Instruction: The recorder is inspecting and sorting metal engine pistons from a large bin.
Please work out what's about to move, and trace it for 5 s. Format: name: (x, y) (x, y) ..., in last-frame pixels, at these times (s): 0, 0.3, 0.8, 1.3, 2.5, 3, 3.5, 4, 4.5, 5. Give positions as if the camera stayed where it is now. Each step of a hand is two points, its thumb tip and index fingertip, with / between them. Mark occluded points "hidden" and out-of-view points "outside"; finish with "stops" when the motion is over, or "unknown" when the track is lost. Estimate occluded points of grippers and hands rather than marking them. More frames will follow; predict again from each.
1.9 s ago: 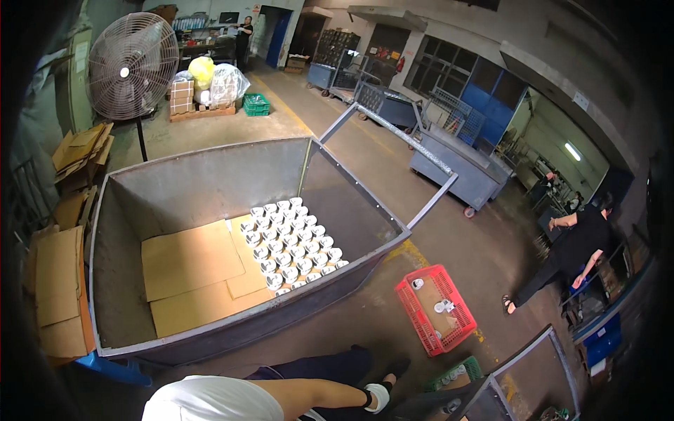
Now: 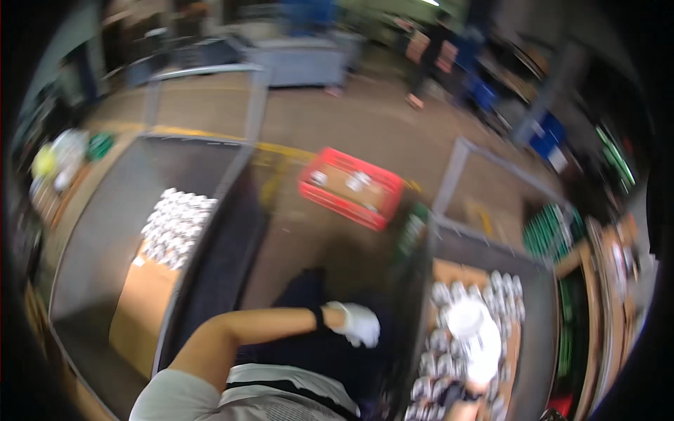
silver metal piston: hidden (463, 307) (456, 321) (456, 321) (455, 325) (455, 326) (454, 326) (454, 325) (452, 328) (458, 323)
left hand: (365, 344)/(370, 344) (444, 289)/(453, 285) (454, 316)/(463, 316) (451, 325)/(460, 322) (453, 324)/(460, 316) (451, 328)/(462, 317) (446, 325)/(460, 312) (454, 321)/(463, 314) (452, 330)/(464, 319) (454, 334)/(465, 321)

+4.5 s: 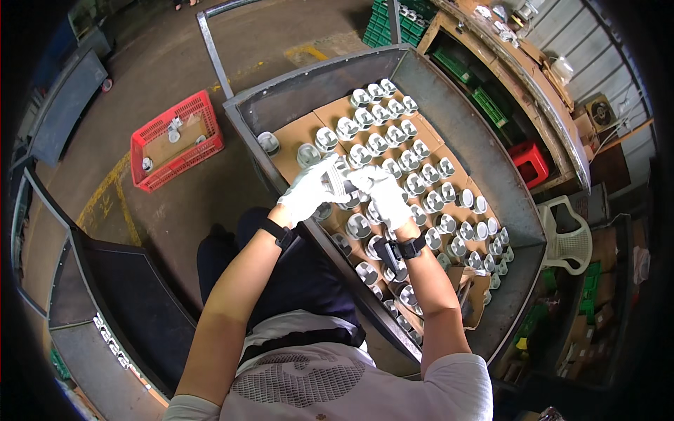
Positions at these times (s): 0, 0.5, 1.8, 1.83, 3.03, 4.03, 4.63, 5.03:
silver metal piston: (340, 182) (342, 172) (342, 149) (344, 151) hidden hidden hidden hidden
silver metal piston: (309, 156) (309, 156) (309, 156) (309, 156) (307, 161) (355, 159) (351, 169) (347, 170)
left hand: (341, 184)/(345, 161) (346, 189)/(348, 164) (283, 134)/(283, 117) (282, 136)/(282, 120) (291, 153)/(292, 141) (330, 155)/(332, 141) (350, 189)/(347, 163) (341, 179)/(342, 161)
right hand: (357, 183)/(352, 179) (374, 162)/(364, 165) (357, 157)/(353, 158) (352, 157)/(349, 159) (307, 170)/(307, 167) (357, 177)/(358, 155) (357, 187)/(352, 167) (350, 180)/(348, 166)

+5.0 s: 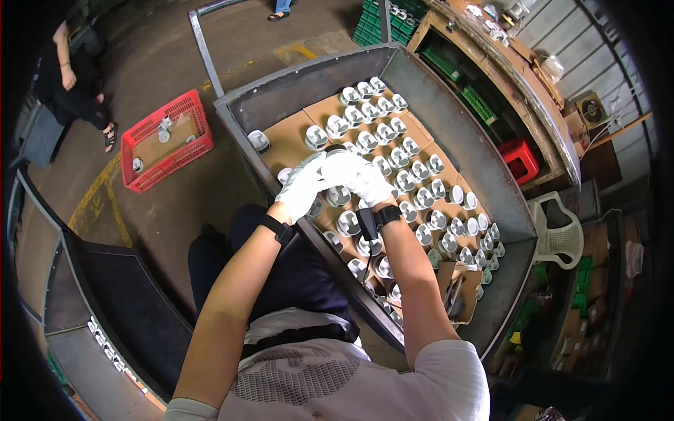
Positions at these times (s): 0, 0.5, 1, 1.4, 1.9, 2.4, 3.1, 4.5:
silver metal piston: (337, 167) (335, 165) (332, 164) (362, 177) (473, 180) (450, 172) (458, 174) (465, 169)
left hand: (331, 177)/(332, 158) (323, 173)/(330, 159) (315, 186)/(320, 162) (327, 186)/(331, 165) (321, 204)/(322, 194) (321, 209)/(320, 205) (320, 206)/(319, 206) (326, 208)/(322, 204)
right hand: (340, 178)/(338, 164) (345, 170)/(337, 164) (345, 176)/(335, 166) (356, 190)/(343, 186) (463, 181)/(457, 180) (458, 180)/(454, 180) (459, 181)/(459, 188) (426, 208)/(430, 194)

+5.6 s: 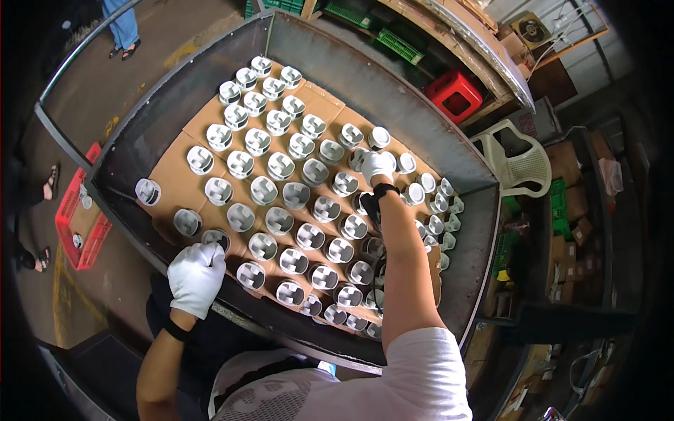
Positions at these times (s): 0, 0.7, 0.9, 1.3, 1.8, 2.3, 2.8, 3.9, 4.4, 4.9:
silver metal piston: (359, 159) (376, 169) (376, 169) (376, 169) (376, 169) (376, 169) (376, 169) hidden hidden hidden
silver metal piston: (363, 202) (382, 203) (379, 203) (392, 185) (393, 189) (383, 199) (397, 206) hidden hidden hidden
silver metal piston: (200, 160) (200, 160) (200, 160) (200, 160) (200, 160) (200, 160) (200, 160) (201, 155) (243, 167) (227, 214)
left hand: (236, 249)/(229, 254) (228, 249)/(222, 252) (228, 248)/(221, 251) (229, 247)/(226, 243) (234, 249)/(231, 247) (225, 246)/(223, 248) (236, 250)/(234, 250) (242, 250)/(238, 258) (240, 240)/(240, 243) (227, 219)/(243, 203)
right hand: (399, 162)/(401, 160) (383, 212)/(386, 207) (382, 208)/(383, 205) (407, 193)/(404, 191) (399, 198)/(398, 186) (384, 196)/(388, 197) (383, 178)/(389, 177) (226, 154)/(223, 151) (272, 176)/(268, 154) (267, 204)/(261, 185)

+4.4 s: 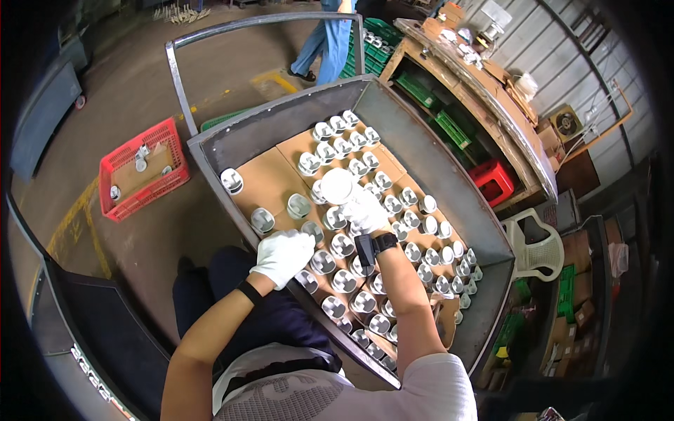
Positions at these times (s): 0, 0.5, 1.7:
silver metal piston: (338, 186) (327, 212) (299, 212)
left hand: (309, 243)/(305, 247) (309, 221)/(321, 215) (307, 223)/(308, 211)
right hand: (343, 203)/(342, 187) (337, 222)/(334, 207) (323, 216)/(313, 205)

